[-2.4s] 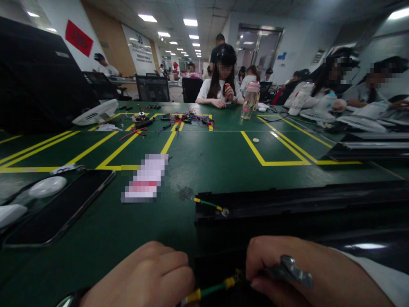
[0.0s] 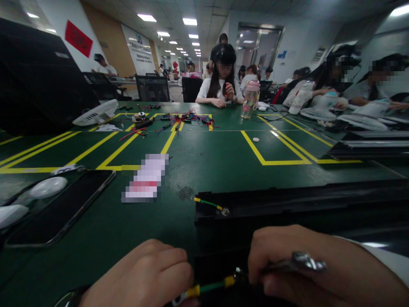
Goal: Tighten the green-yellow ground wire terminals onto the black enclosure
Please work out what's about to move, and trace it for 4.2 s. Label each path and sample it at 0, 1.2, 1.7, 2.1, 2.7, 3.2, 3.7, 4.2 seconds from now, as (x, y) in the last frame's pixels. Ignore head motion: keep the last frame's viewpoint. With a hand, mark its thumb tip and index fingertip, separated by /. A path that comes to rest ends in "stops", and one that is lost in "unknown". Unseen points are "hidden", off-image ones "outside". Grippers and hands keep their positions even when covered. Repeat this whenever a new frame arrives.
silver open-end wrench: (284, 266) (282, 277) (278, 277) (295, 283) (280, 277) (276, 274) (296, 277) (279, 278)
left hand: (187, 286)/(185, 299) (177, 287)/(185, 302) (179, 285)/(186, 298) (187, 288)/(188, 297) (179, 288)/(183, 304) (179, 286)/(184, 301) (179, 286)/(183, 302) (203, 282)/(194, 282)
right hand: (263, 278)/(259, 294) (234, 273)/(238, 275) (252, 275)/(248, 287) (261, 293)/(263, 300) (260, 283)/(251, 297) (257, 276)/(252, 299) (264, 286)/(264, 293) (257, 284)/(255, 296)

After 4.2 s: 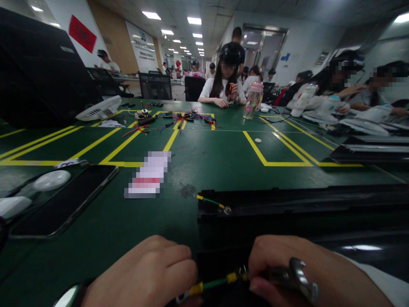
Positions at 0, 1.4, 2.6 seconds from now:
left hand: (207, 278)/(197, 278) (181, 283)/(187, 296) (180, 284)/(187, 297)

